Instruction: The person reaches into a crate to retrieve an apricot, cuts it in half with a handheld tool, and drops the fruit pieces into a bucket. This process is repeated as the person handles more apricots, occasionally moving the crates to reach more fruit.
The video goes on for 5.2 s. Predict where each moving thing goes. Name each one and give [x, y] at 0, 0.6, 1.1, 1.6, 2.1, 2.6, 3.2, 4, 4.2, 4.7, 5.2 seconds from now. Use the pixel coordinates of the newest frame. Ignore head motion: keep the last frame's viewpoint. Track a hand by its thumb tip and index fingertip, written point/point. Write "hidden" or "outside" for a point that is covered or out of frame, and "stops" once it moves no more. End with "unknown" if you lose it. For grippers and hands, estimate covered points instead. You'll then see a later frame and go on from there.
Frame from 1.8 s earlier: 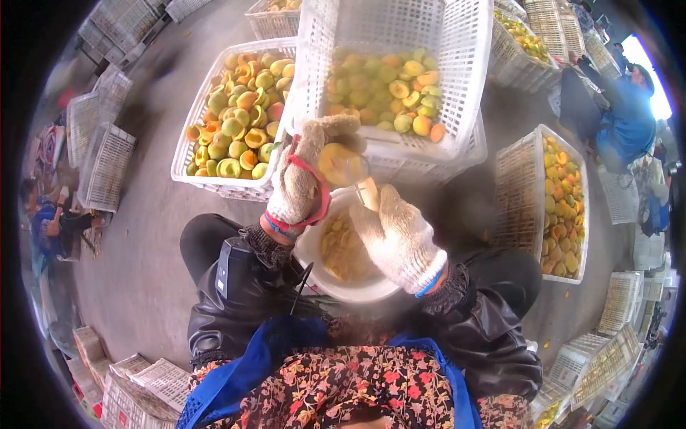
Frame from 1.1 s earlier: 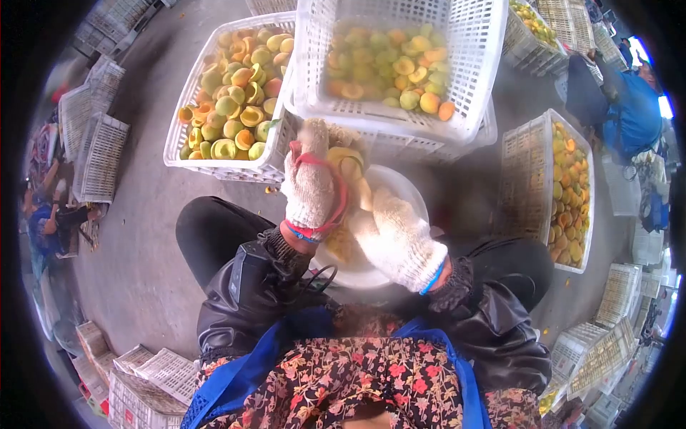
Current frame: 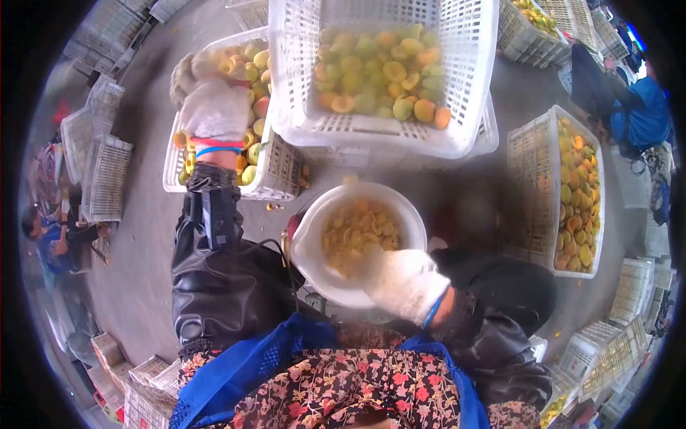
wooden-handled pitting knife: [352, 249] [364, 256] [362, 207] [356, 215] [352, 219] [344, 227] [339, 240] [358, 248] [363, 239] [377, 214] [353, 220]
yellow-green apricot half: hidden hidden [334, 160] [323, 202] [332, 198] [331, 200] [336, 206] hidden hidden hidden hidden
left hand: [231, 77]/[222, 63] [331, 98]/[325, 96] [315, 147]/[340, 143] [324, 194]/[345, 182] [313, 169]/[337, 175] [307, 171]/[337, 182] [309, 172]/[336, 176] [216, 109]/[232, 94] [350, 105]/[348, 95] [369, 97]/[370, 92] [302, 170]/[324, 144]
right hand: [374, 281]/[359, 264] [380, 271]/[377, 259] [360, 231]/[364, 216] [351, 251]/[347, 218] [348, 265]/[345, 247] [341, 254]/[342, 257] [335, 260]/[334, 274] [377, 265]/[373, 245] [365, 267]/[359, 256] [382, 234]/[378, 219] [356, 241]/[359, 222]

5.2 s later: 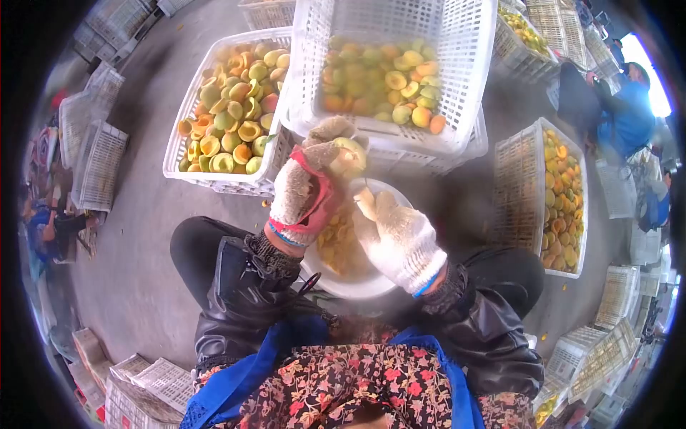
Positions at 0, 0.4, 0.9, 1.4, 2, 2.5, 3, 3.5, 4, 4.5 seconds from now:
wooden-handled pitting knife: [364, 199] [365, 204] [359, 203] [358, 211] [351, 220] [343, 240] [352, 250] [350, 245] [336, 245] [346, 251]
green apricot half: [346, 158] [338, 168] [344, 178] [346, 187] [348, 192] [337, 185] hidden hidden hidden hidden
round yellow apricot core: hidden hidden hidden hidden hidden [328, 229] [335, 241] [336, 240] [321, 241] [331, 246]
left hand: [329, 145]/[347, 127] [326, 159]/[335, 150] [323, 158]/[341, 153] [328, 163]/[353, 166] [330, 158]/[353, 171] [316, 153]/[335, 158] [284, 67]/[277, 55] [213, 101]/[220, 102] [212, 108]/[213, 107] [291, 47]/[294, 29]
right hand: [367, 219]/[370, 202] [360, 234]/[366, 222] [353, 232]/[353, 212] [352, 245]/[353, 236] [346, 238]/[348, 249] [345, 262]/[334, 242] [367, 261]/[362, 259] [359, 253]/[368, 248] [344, 252]/[353, 248] [362, 259]/[362, 256]

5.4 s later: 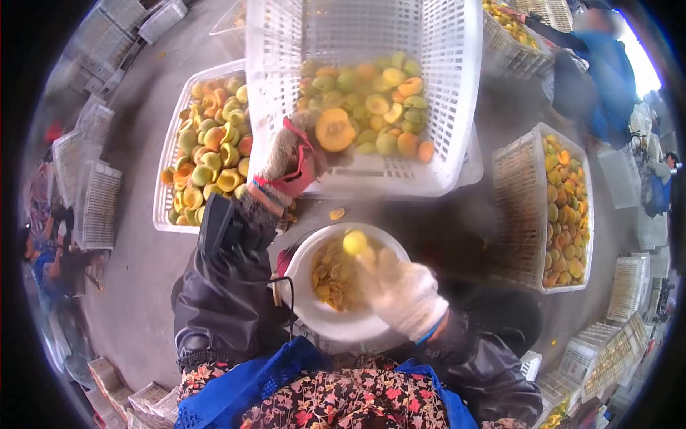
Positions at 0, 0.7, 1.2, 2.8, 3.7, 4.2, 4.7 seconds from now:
wooden-handled pitting knife: [367, 257] [333, 282] [344, 272] [328, 305] [342, 307] [343, 301] [371, 252]
orange apricot half: [334, 130] [309, 246] [328, 236] [308, 242] hidden hidden hidden
left hand: [308, 119]/[328, 115] [304, 254]/[291, 227] [292, 249]/[315, 231] [282, 219]/[312, 209] [322, 149]/[322, 138] [333, 103]/[329, 96] [290, 159]/[302, 150]
right hand: [364, 275]/[373, 265] [339, 308]/[332, 290] [345, 300]/[348, 275] [335, 331]/[320, 319] [362, 323]/[357, 315] [361, 314]/[362, 308] [365, 275]/[367, 253]

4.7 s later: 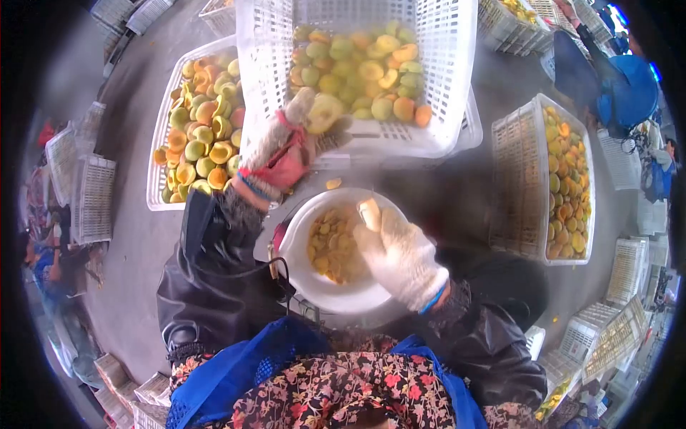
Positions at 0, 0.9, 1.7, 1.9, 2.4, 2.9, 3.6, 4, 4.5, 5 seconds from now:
wooden-handled pitting knife: [370, 212] [357, 228] [352, 227] [352, 228] [350, 242] [340, 248] [329, 263] [321, 251] stops
green apricot half: [323, 113] [335, 208] [331, 205] [333, 208] [335, 208] [332, 211] [331, 233] [311, 220] [273, 199] [308, 214]
left hand: [283, 120]/[295, 113] [305, 198]/[346, 186] [299, 175]/[340, 180] [301, 179]/[343, 181] [325, 178]/[343, 189] [319, 188]/[333, 179] [304, 198]/[336, 192] [282, 190]/[306, 192] [246, 180]/[262, 166] [284, 190]/[303, 185]
right hand: [364, 237]/[365, 215] [343, 258]/[358, 239] [348, 254]/[342, 225] [350, 260]/[344, 236] [350, 284]/[343, 266] [338, 278]/[337, 285] [333, 279]/[346, 294] [324, 268]/[317, 251] [319, 276]/[320, 260] [346, 268]/[342, 250]

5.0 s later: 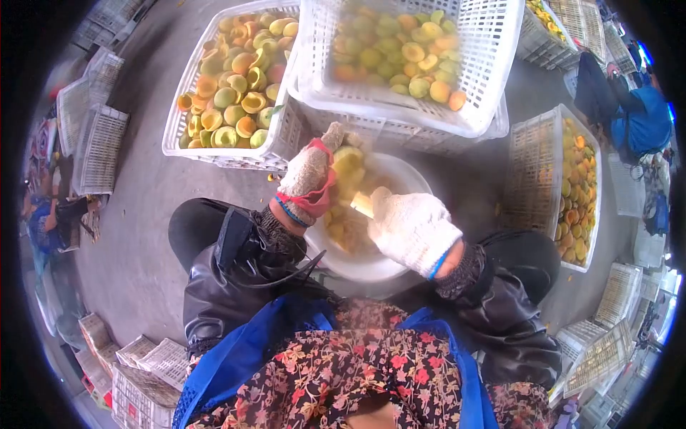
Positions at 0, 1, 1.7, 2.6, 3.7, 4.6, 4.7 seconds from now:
wooden-handled pitting knife: [362, 204] hidden [381, 230] [424, 153] [386, 190] [381, 218] hidden
orange apricot half: hidden hidden hidden [384, 90] [376, 149] hidden hidden
left hand: [327, 138]/[347, 137] [316, 85]/[316, 65] [355, 82]/[352, 75] [383, 79]/[387, 77] [356, 134]/[372, 125] [298, 82]/[303, 74] [265, 50]/[260, 51]
right hand: [382, 222]/[381, 204] [391, 250]/[388, 242] [393, 246]/[397, 235] [417, 169]/[426, 162] [384, 209]/[378, 230] [388, 233]/[380, 218] [388, 239]/[379, 225]

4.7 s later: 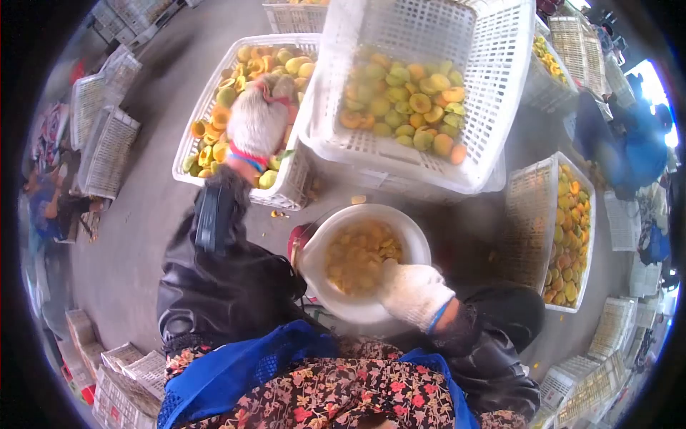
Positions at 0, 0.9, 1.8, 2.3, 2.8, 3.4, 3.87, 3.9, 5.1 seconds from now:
wooden-handled pitting knife: hidden hidden [407, 231] [406, 227] [386, 230] [365, 234] [396, 242] [399, 243] [382, 260]
yellow apricot half: hidden hidden [383, 194] [397, 205] [395, 212] [387, 208] [382, 205] [379, 204] [373, 219]
left hand: [283, 98]/[278, 97] [432, 148]/[432, 131] [386, 194]/[389, 167] [377, 187]/[403, 176] [371, 190]/[398, 202] [346, 170]/[352, 157] [362, 202]/[379, 190] [347, 194]/[370, 186] [353, 177]/[383, 180]
right hand: [384, 288]/[377, 275] [368, 289]/[365, 275] [393, 252]/[408, 247] [390, 255]/[403, 235] [382, 277]/[386, 268] [366, 272]/[366, 264] [395, 262]/[396, 250] [395, 260]/[396, 247] [387, 277]/[387, 298]

